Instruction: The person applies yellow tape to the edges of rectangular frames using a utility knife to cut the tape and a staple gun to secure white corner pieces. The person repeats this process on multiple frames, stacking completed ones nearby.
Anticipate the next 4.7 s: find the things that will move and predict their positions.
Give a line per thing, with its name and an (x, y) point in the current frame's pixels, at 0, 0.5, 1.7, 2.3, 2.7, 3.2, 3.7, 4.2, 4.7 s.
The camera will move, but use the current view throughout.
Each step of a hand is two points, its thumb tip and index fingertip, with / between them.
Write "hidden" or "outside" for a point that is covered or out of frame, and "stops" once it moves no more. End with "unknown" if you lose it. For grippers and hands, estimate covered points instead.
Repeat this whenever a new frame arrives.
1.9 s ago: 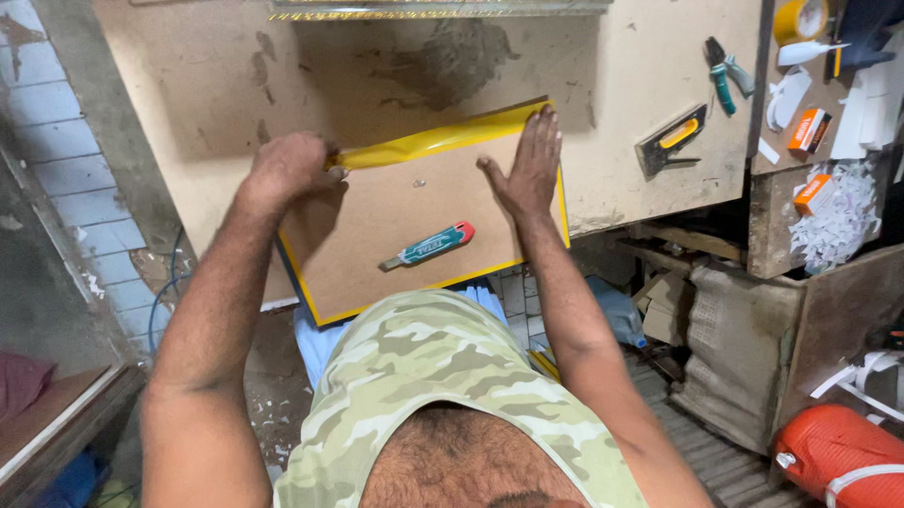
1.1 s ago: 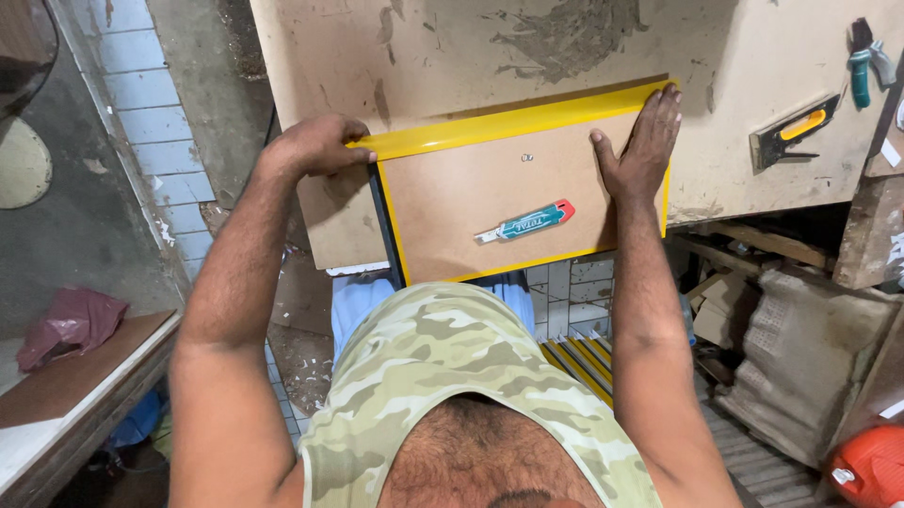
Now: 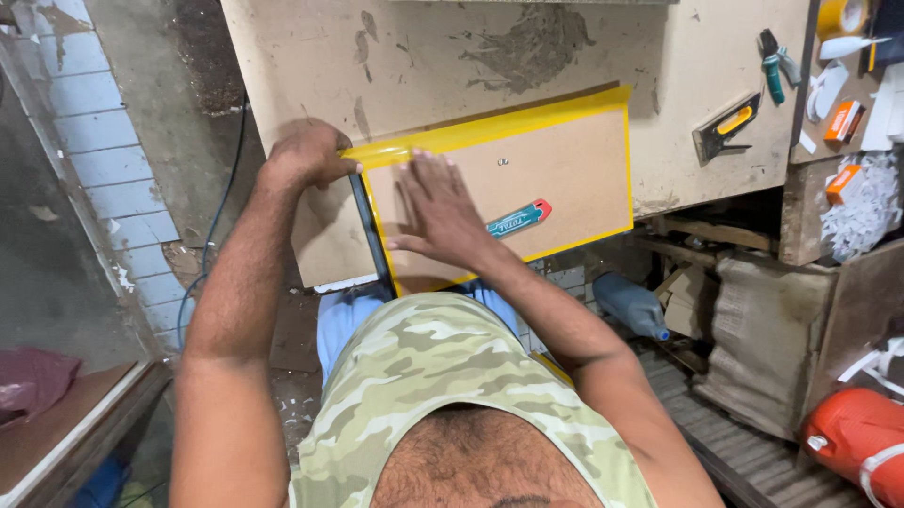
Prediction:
rectangular frame with yellow-taped backing: (497, 193) (497, 193) (497, 193) (512, 190) (514, 198) (509, 202) (509, 205) (498, 206) (511, 211)
roll of yellow tape: hidden hidden (292, 99) (301, 117) stops
teal and red utility knife: (516, 220) (420, 222) (432, 219) (454, 232) (454, 232) (454, 232) (454, 232) (454, 232) (572, 148)
left hand: (355, 170)/(344, 161) (352, 172)/(338, 163) (340, 112)/(341, 93) (417, 166)/(412, 154) (407, 159)/(402, 155) (397, 167)/(387, 169) (397, 172)/(388, 174) (449, 233)/(408, 219) (623, 193)/(572, 151)
right hand: (388, 247)/(400, 165) (410, 230)/(419, 212) (429, 211)/(436, 175) (510, 154)/(513, 134) (622, 109)/(625, 100) (423, 166)/(399, 153) (619, 121)/(619, 106) (627, 161)/(644, 136) outside/(846, 22)

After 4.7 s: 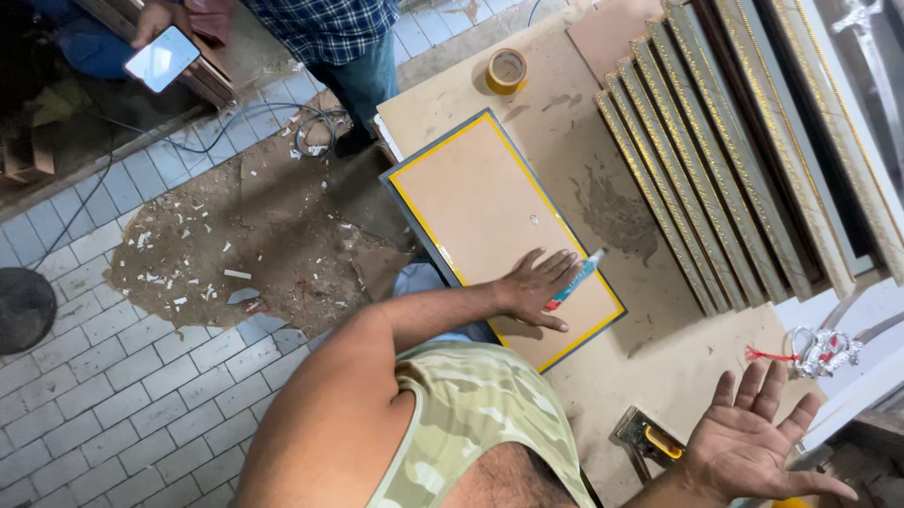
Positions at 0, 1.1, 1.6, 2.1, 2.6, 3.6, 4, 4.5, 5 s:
rectangular frame with yellow-taped backing: (504, 237) (553, 285) (600, 250) (626, 230) (631, 223) (531, 251) (495, 243) (487, 239) (490, 237)
teal and red utility knife: (572, 282) (665, 348) stops
white corner piece: hidden hidden outside (726, 331) (731, 319) (661, 387) (602, 343) (599, 341) (588, 346)
left hand: (562, 330)/(574, 263) (518, 305)/(543, 279) (672, 349)/(695, 328) (725, 337)/(747, 308) (733, 317)/(757, 305) (545, 294)/(557, 218) (487, 296)/(512, 279) (577, 362)/(601, 341) (578, 356)/(589, 339)
right hand: (819, 488)/(797, 400) outside outside (724, 361)/(738, 364) (707, 331)/(723, 334) (648, 391)/(671, 388) (595, 359)/(598, 348) (586, 360)/(590, 348) (635, 423)/(669, 412)

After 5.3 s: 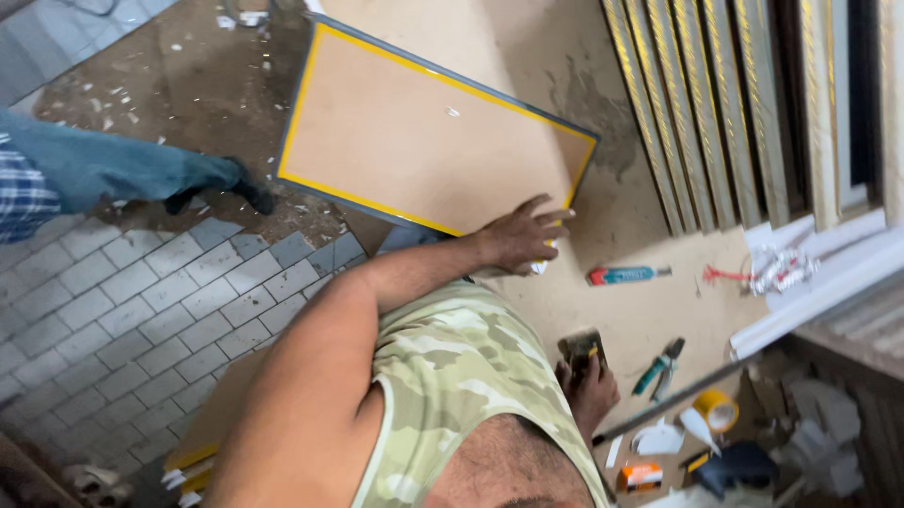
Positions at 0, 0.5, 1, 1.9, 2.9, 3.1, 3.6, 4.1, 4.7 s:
rectangular frame with yellow-taped backing: (438, 138) (433, 145) (426, 145) (421, 167) (703, 384) (705, 398) (679, 432) (689, 444) (578, 500)
metal staple gun with yellow handle: (582, 356) (545, 295) (545, 285) (590, 341) stops
white corner piece: hidden hidden hidden hidden hidden (668, 443) (816, 451) (769, 406) outside
left hand: (530, 272)/(542, 257) (529, 272)/(546, 257) (533, 271)/(547, 256) (317, 180)/(289, 163) (629, 448)/(656, 448) (629, 429)/(659, 430) (712, 437)/(749, 430) (709, 437)/(779, 423) outside
right hand: (562, 364)/(594, 353) (530, 301)/(542, 307) (528, 280)/(537, 294) (500, 289)/(532, 252) (629, 441)/(640, 447) (653, 452)/(657, 447) (808, 480)/(824, 473) (739, 380)/(782, 382) outside

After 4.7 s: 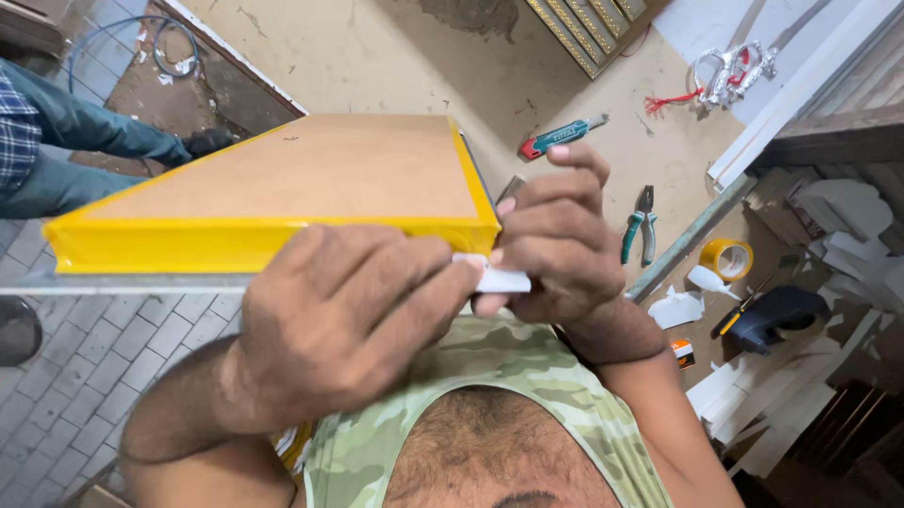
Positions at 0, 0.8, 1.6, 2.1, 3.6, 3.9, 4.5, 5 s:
rectangular frame with yellow-taped backing: (290, 190) (356, 133) (372, 157) (366, 154) (399, 129) (411, 129) (368, 121) (337, 67)
metal staple gun with yellow handle: (511, 189) (511, 189) (522, 211) (489, 205) (557, 225) stops
white corner piece: (494, 277) (461, 198) (474, 192) (470, 192) (487, 183) (490, 178) hidden hidden
white corner piece: hidden hidden hidden hidden hidden hidden (671, 310) (616, 191)
left hand: (456, 305)/(469, 259) (422, 207)/(435, 176) (470, 205)/(467, 186) (469, 200)/(468, 185) (367, 97)/(349, 99) (380, 88)/(363, 89) (475, 195)/(460, 158) (429, 101)/(423, 79)
right hand: (468, 316)/(500, 260) (475, 203)/(471, 196) (517, 235)/(534, 219) (477, 214)/(502, 217) (586, 225)/(604, 209) (657, 311)/(670, 314) (651, 311)/(657, 314) (621, 226)/(629, 225)

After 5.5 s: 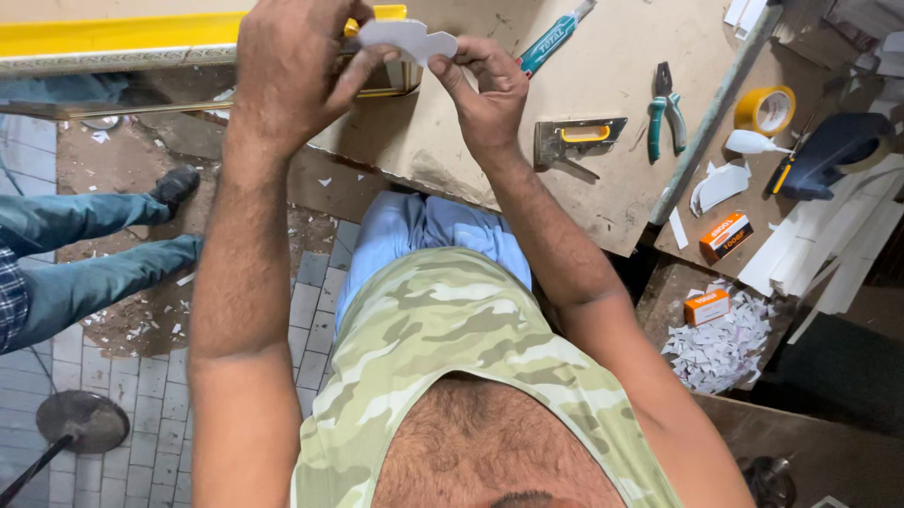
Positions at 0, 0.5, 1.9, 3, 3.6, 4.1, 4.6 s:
rectangular frame with yellow-taped backing: (191, 59) (154, 50) (237, 138) (264, 122) (256, 128) (248, 119) (263, 118)
metal staple gun with yellow handle: (578, 144) (578, 144) (578, 144) (562, 151) (470, 138) (479, 140) (539, 128)
white corner piece: (407, 40) (418, 20) (434, 145) (445, 127) (444, 117) (445, 124) (425, 106)
left hand: (379, 58)/(361, 10) (388, 28)/(373, 5) (313, 185)/(312, 161) (442, 138)/(437, 113) (443, 135)/(440, 116) (444, 134)/(440, 111) (172, 202)/(128, 210)
right hand: (436, 62)/(447, 46) (435, 44)/(443, 29) (439, 152)/(438, 146) (545, 176)/(569, 144) (459, 152)/(483, 151) (473, 154)/(488, 144) (421, 165)/(410, 126)

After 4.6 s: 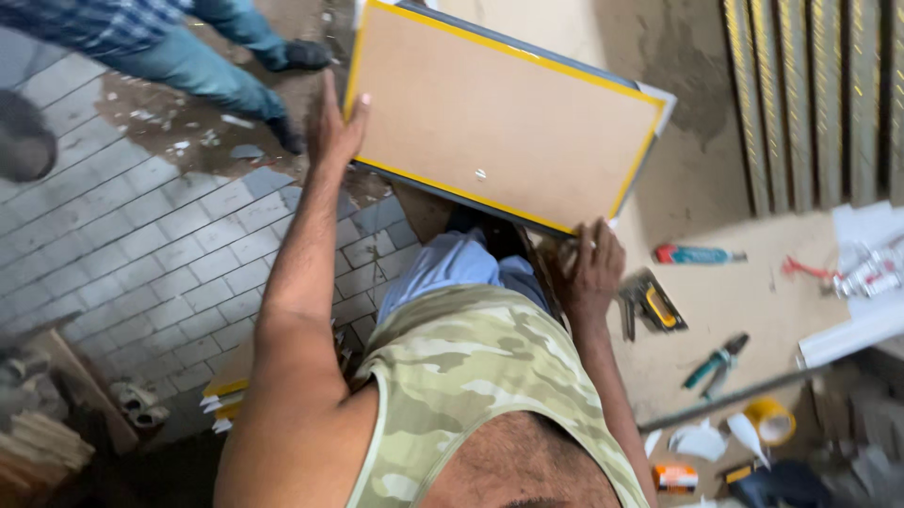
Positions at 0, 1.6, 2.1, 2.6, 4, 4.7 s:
rectangular frame with yellow-taped backing: (497, 120) hidden hidden hidden (549, 235) (525, 204)
white corner piece: (359, 11) hidden hidden hidden (446, 350) (472, 285)
white corner piece: hidden (708, 438) (781, 398) outside (620, 344) (601, 276)
right hand: (561, 251)/(587, 224) (683, 432)/(698, 437) (790, 420)/(794, 421) outside (641, 346)/(640, 344) (612, 304)/(620, 283)

